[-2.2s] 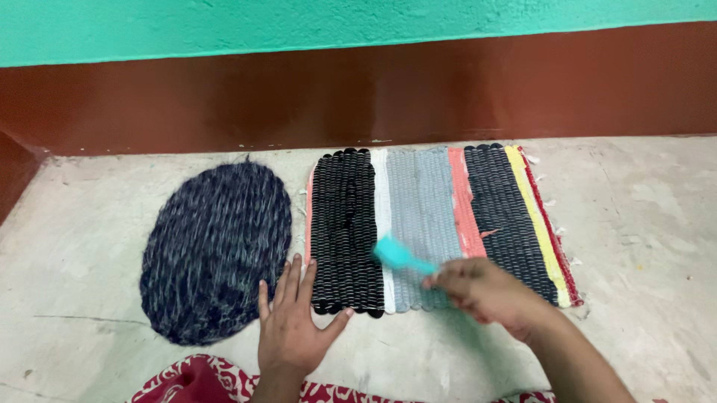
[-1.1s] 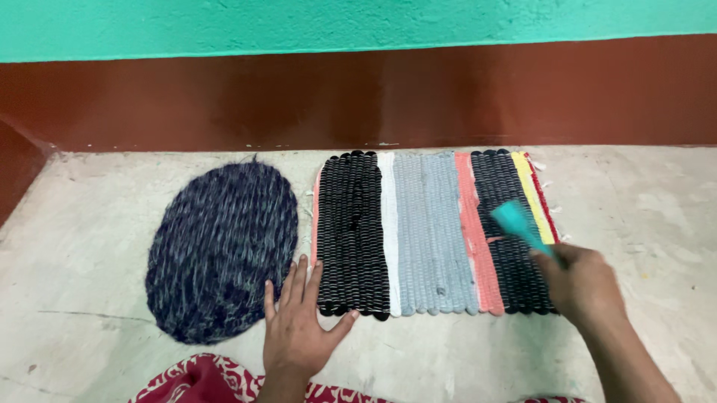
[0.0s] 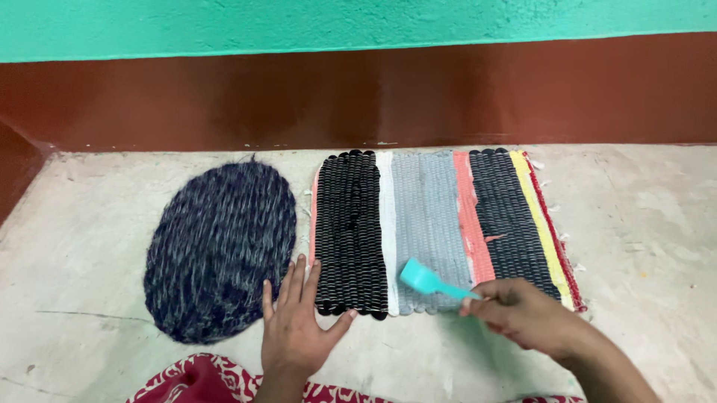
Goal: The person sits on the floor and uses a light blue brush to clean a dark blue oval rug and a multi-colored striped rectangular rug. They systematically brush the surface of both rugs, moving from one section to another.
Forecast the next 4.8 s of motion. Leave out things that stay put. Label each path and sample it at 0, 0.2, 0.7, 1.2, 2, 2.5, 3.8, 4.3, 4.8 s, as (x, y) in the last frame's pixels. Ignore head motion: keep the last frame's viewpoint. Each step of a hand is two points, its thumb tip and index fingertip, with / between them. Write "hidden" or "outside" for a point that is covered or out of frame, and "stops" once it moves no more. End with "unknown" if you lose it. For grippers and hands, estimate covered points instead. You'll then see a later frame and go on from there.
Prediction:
light blue scrub brush: (441, 288) (462, 283) (459, 256) (536, 289) (546, 292) (453, 289) (412, 270) (517, 242) (488, 263)
right hand: (465, 306)/(470, 320) (482, 298)/(483, 312) (498, 286)/(484, 291) (571, 293)/(583, 302) (584, 297)/(590, 305) (482, 290)/(486, 304) (445, 279)/(436, 263) (560, 262)/(551, 249) (522, 275)/(515, 265)

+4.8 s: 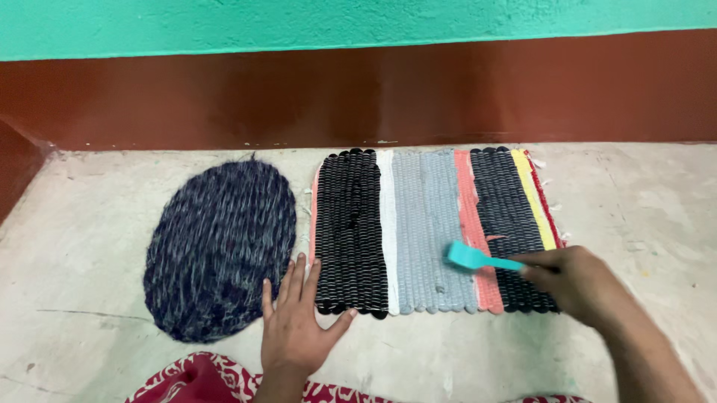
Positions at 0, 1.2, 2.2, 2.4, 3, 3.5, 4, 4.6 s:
light blue scrub brush: (488, 261) (401, 249) (470, 242) (498, 234) (480, 219) (414, 207) (444, 186) (456, 161)
right hand: (523, 272)/(516, 262) (428, 272)/(425, 259) (479, 266)/(468, 271) (495, 254)/(484, 258) (484, 235)/(481, 239) (416, 222)/(421, 225) (442, 205)/(438, 208) (459, 176)/(456, 182)

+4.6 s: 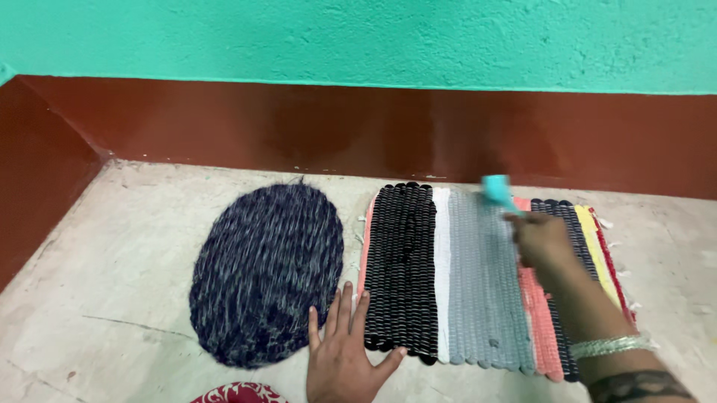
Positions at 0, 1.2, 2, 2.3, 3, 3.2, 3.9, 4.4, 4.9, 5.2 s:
light blue scrub brush: (506, 201) (477, 217) (550, 198) (522, 224) (566, 222) (586, 216) (539, 246) (617, 224) (598, 236) (568, 255)
right hand: (509, 217)/(504, 222) (503, 233)/(492, 237) (555, 213)/(552, 227) (545, 235)/(540, 250) (578, 236)/(588, 240) (585, 232)/(593, 236) (560, 259)/(552, 270) (611, 241)/(610, 246) (607, 251)/(616, 258) (586, 275)/(575, 289)

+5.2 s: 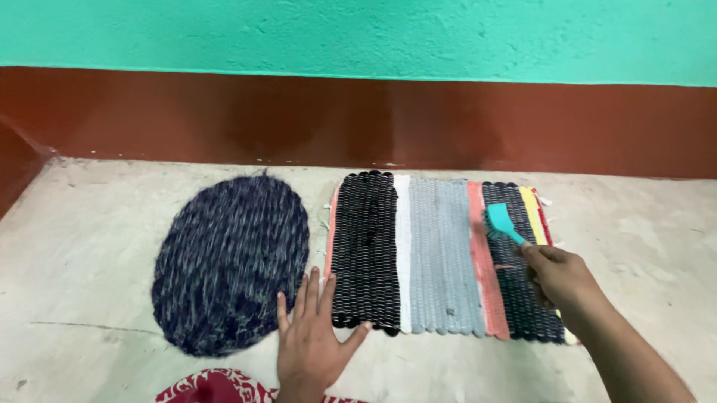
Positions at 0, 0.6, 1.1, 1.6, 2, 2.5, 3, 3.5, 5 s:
light blue scrub brush: (512, 232) (560, 260) (497, 279) (597, 289) (519, 297) (500, 308) (521, 306) (575, 298) (470, 286)
left hand: (366, 325)/(328, 273) (470, 335)/(448, 287) (464, 335)/(457, 268) (457, 329)/(444, 268) (458, 331)/(447, 269) (457, 335)/(451, 271) (456, 339)/(452, 273) (449, 332)/(446, 278) (392, 282)/(402, 257)
right hand: (527, 248)/(519, 262) (568, 275)/(558, 287) (504, 290)/(509, 301) (607, 301)/(610, 303) (549, 311)/(546, 303) (541, 316)/(536, 309) (559, 315)/(550, 305) (584, 297)/(575, 286) (506, 309)/(487, 290)

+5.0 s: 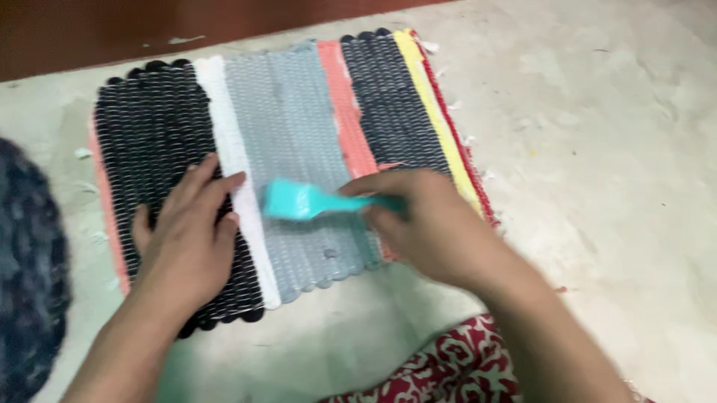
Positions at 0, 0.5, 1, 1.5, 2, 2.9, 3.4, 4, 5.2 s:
light blue scrub brush: (329, 203) (414, 190) (386, 209) (318, 233) (374, 183) (365, 230) (311, 256) (298, 231) (313, 185)
left hand: (232, 221)/(237, 180) (231, 222)/(240, 171) (231, 224)/(240, 172) (233, 222)/(241, 170) (231, 220)/(239, 168) (235, 223)/(241, 172) (234, 223)/(242, 171) (228, 217)/(232, 171) (198, 204)/(191, 157)
right hand: (378, 220)/(352, 199) (452, 198)/(431, 185) (414, 219)/(395, 203) (346, 243)/(324, 227) (409, 196)/(389, 176) (401, 237)/(378, 219) (347, 258)/(316, 243) (341, 249)/(314, 222) (340, 215)/(343, 217)

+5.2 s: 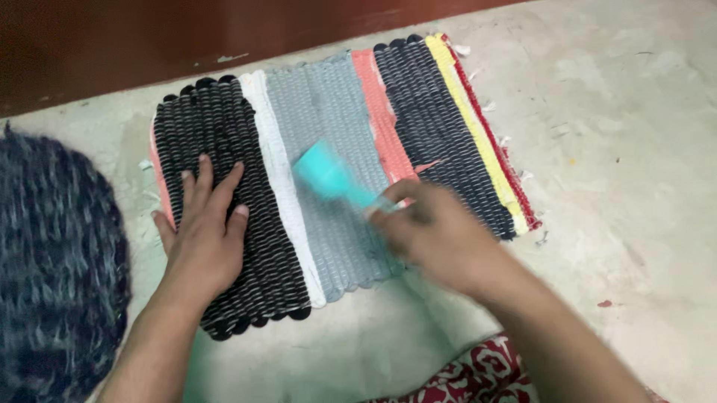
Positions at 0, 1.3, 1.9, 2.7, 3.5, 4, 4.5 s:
light blue scrub brush: (352, 191) (318, 259) (403, 179) (342, 228) (447, 138) (369, 215) (488, 145)
right hand: (377, 221)/(379, 223) (339, 283)/(346, 284) (412, 195)/(420, 198) (358, 246)/(369, 249) (450, 163)/(449, 181) (383, 227)/(396, 234) (501, 160)/(501, 173)

